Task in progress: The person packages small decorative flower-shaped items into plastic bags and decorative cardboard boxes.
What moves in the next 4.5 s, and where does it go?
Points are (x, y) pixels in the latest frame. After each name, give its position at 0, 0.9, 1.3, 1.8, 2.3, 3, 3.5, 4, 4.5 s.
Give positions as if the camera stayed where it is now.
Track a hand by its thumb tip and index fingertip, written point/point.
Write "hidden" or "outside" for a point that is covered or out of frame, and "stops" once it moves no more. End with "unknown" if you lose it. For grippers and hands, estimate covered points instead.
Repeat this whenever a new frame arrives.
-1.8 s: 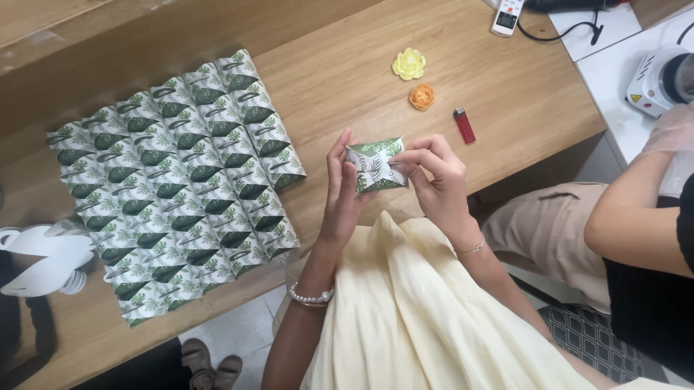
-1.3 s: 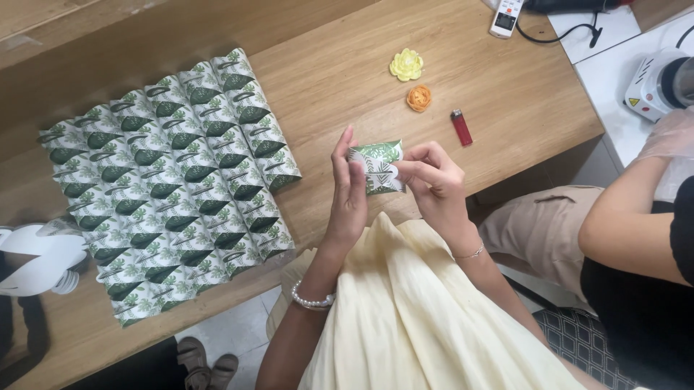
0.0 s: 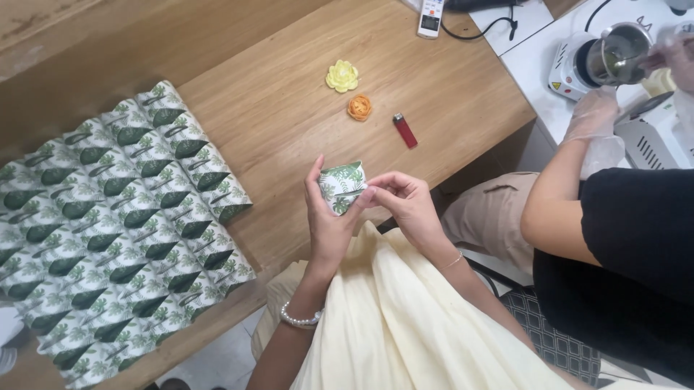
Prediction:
green leaf-patterned cardboard gift box: (343, 186) (280, 235) (256, 255) (235, 255) (218, 244) (220, 263) stops
left hand: (371, 192)/(320, 159) (311, 230)/(253, 201) (291, 244)/(231, 216) (263, 258)/(223, 252) (259, 257)/(267, 253) (202, 269)/(182, 230) outside outside outside
right hand: (374, 192)/(369, 186) (322, 210)/(318, 210) (302, 225)/(299, 216) (264, 256)/(248, 220) (249, 248)/(230, 211) (296, 207)/(291, 193) outside outside outside

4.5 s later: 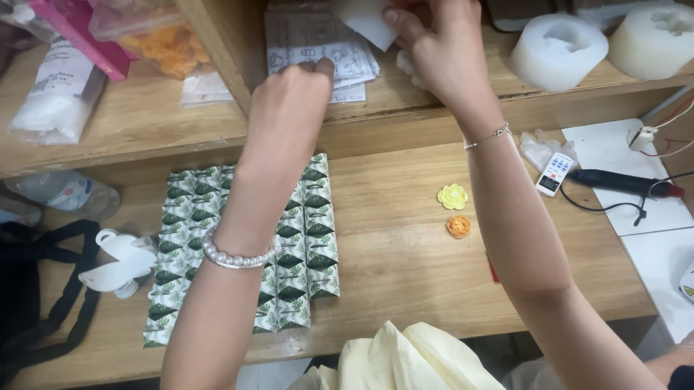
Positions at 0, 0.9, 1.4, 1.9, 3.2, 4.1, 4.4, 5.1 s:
clear plastic bag with printed paper insert: (317, 49) (299, 35) (341, 162) (420, 243) (408, 290) (391, 293) (391, 283) (396, 285)
square white silicone mold: (367, 18) (357, 34) (337, 37) stops
left hand: (308, 87)/(314, 74) (308, 71)/(300, 69) (294, 206)/(294, 181) (360, 227)/(414, 227) (408, 278)/(421, 279) (384, 286)/(389, 287) (382, 277)/(389, 275) (407, 298)/(400, 278)
right hand: (391, 10)/(397, 7) (373, 53)/(376, 36) (426, 162)/(429, 123) (451, 261)/(436, 265) (432, 267)/(430, 266) (427, 278)/(414, 277) (417, 282)/(404, 282) (413, 294)/(414, 294)

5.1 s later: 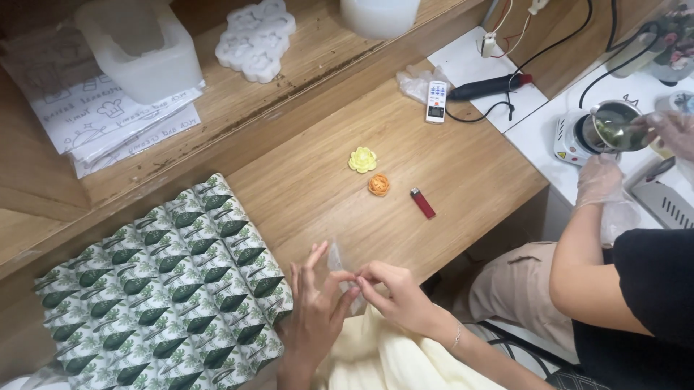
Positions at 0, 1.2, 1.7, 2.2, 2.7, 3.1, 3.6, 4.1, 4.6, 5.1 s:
clear plastic bag with printed paper insert: (343, 280) (371, 297) (334, 262) (312, 281) (322, 283) (328, 282) (332, 280) (334, 282) (337, 285) (339, 286)
yellow flower-shaped candle: (362, 159) (362, 159) (362, 159) (362, 159) (362, 159) (355, 151) (361, 143) (358, 136) (359, 152) (365, 150)
left hand: (357, 291)/(343, 275) (372, 302)/(355, 288) (318, 275)/(316, 277) (295, 305)/(297, 285) (299, 306)/(307, 286) (307, 309)/(314, 293) (311, 305)/(317, 288) (315, 301)/(322, 287) (317, 304)/(322, 291) (320, 305)/(324, 293)
right hand: (361, 284)/(361, 283) (365, 269)/(370, 263) (371, 262)/(375, 248) (390, 190)/(395, 176) (359, 174)/(375, 139) (352, 173)/(360, 140) (358, 156)/(364, 132) (398, 115)/(355, 121) (405, 124)/(343, 130) (397, 126)/(351, 116)

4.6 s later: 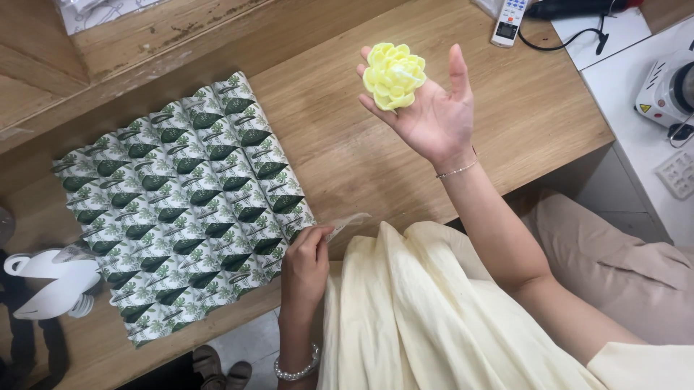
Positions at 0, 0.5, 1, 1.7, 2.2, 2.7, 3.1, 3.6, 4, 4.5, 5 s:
clear plastic bag with printed paper insert: (346, 224) (348, 226) (348, 226) (347, 226) (344, 226) (316, 164) (337, 133) (323, 134) stops
yellow flower-shaped candle: (394, 76) (402, 75) (402, 79) (398, 86) (386, 89) (350, 124) (339, 181) (356, 167) (354, 157) (356, 153) (346, 144)
left hand: (322, 239)/(329, 228) (325, 241)/(331, 230) (326, 240)/(332, 229) (325, 240)/(331, 230) (322, 234)/(327, 223) (299, 153)/(307, 140) (319, 149)/(329, 123) (341, 158)/(347, 123) (335, 162)/(347, 124) (348, 165)/(352, 125) (362, 165)/(365, 128)
right hand: (461, 45)/(379, 44) (450, 46)/(393, 26) (431, 80)/(399, 31) (402, 81)/(395, 43) (435, 55)/(384, 39) (420, 69)/(369, 56) (383, 153)/(349, 131) (377, 154)/(358, 128) (386, 137)/(365, 134) (384, 143)/(368, 128) (379, 148)/(380, 126)

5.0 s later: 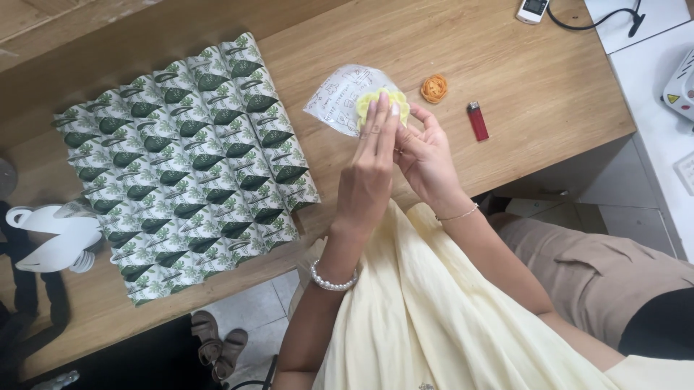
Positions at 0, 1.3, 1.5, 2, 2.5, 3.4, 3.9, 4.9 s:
clear plastic bag with printed paper insert: (345, 99) (360, 112) (367, 112) (382, 118) (396, 134) (399, 134) (397, 153) (390, 163)
yellow flower-shaped candle: (383, 110) (390, 127) (389, 127) (391, 127) (399, 133) (400, 130) (394, 147) hidden
left hand: (384, 141)/(391, 102) (375, 128)/(366, 108) (382, 135)/(372, 110) (400, 150)/(392, 124) (409, 165)/(403, 137) (379, 176)/(357, 127) (382, 165)/(381, 131) (381, 151)/(385, 146)
right hand: (402, 125)/(404, 103) (414, 143)/(433, 105) (411, 149)/(431, 110) (403, 156)/(422, 112) (403, 162)/(420, 104) (397, 172)/(436, 82) (422, 204)/(405, 122) (419, 135)/(419, 116)

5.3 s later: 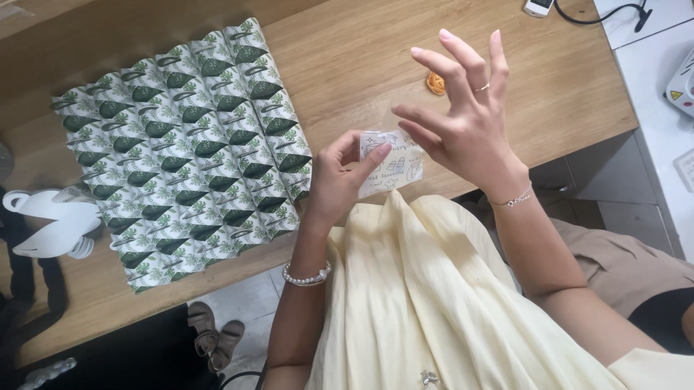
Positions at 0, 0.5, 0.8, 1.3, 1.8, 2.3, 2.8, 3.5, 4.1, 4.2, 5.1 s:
clear plastic bag with printed paper insert: (390, 158) (386, 160) (373, 154) (364, 125) (387, 110) (388, 118) (386, 122) (386, 116) (386, 122) (382, 124) (393, 148)
yellow flower-shaped candle: hidden hidden hidden hidden (385, 128) (391, 132) (388, 128) (381, 130) (388, 125) (383, 126) (390, 153)
left hand: (386, 147)/(384, 139) (380, 153)/(379, 135) (364, 145)/(363, 135) (350, 118)/(351, 116) (350, 133)/(310, 96) (372, 125)/(357, 105) (363, 125)/(354, 126) (361, 124)/(350, 104) (360, 124)/(348, 114) (358, 124)/(348, 117) (346, 131)/(351, 121)
right hand: (402, 127)/(404, 118) (405, 114)/(413, 119) (500, 142)/(506, 145) (421, 172)/(443, 113) (390, 145)/(398, 75) (416, 108)/(452, 44) (430, 93)/(437, 79) (415, 110)/(420, 81) (419, 93)/(421, 78) (415, 94)/(414, 83) (402, 99)/(416, 88)

